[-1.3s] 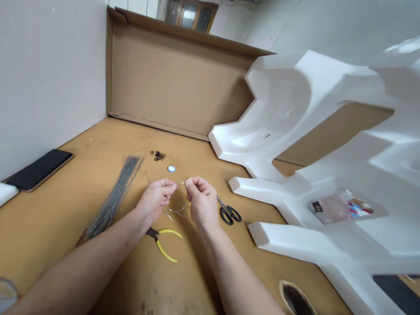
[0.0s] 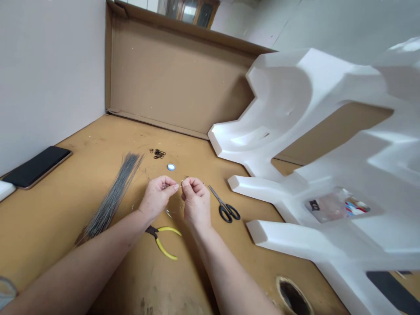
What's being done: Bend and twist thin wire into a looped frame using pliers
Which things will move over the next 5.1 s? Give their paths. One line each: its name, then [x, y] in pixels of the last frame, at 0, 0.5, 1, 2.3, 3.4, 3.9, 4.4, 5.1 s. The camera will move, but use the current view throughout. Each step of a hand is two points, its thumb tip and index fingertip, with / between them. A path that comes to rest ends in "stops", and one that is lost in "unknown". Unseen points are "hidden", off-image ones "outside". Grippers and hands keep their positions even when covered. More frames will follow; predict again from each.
thin silver wire loop: [177, 189] [172, 188] [171, 189] [172, 190] [170, 191] [170, 192] [171, 193] [170, 195]
left hand: [179, 185]/[175, 187] [174, 178]/[169, 180] [172, 179]/[170, 179] [175, 180]/[172, 182] [175, 177]/[170, 180] [174, 176]/[171, 179] [177, 185]/[174, 185] [176, 186]/[173, 186]
right hand: [182, 179]/[184, 186] [185, 174]/[180, 182] [179, 184]/[179, 187] [181, 182]/[182, 187] [181, 179]/[181, 184] [177, 186]/[180, 189] [175, 190]/[177, 192] [173, 190]/[176, 192]

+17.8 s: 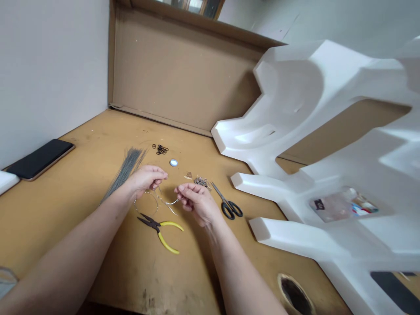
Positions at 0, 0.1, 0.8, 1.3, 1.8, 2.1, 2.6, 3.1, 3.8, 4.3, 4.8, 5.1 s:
thin silver wire loop: [168, 190] [168, 189] [172, 187] [175, 183] [175, 181] [176, 182] [178, 183] [180, 186] stops
left hand: [167, 176]/[163, 179] [167, 175]/[162, 178] [168, 175]/[162, 179] [178, 180]/[177, 183] [176, 185]/[176, 192] [177, 190]/[174, 196] [177, 189]/[177, 196] [181, 191]/[181, 197] stops
right hand: [178, 188]/[177, 191] [177, 187]/[178, 192] [183, 181]/[185, 190] [183, 179]/[187, 188] [179, 183]/[183, 187] [178, 183]/[182, 190] [186, 179]/[187, 188] [192, 184]/[193, 187] stops

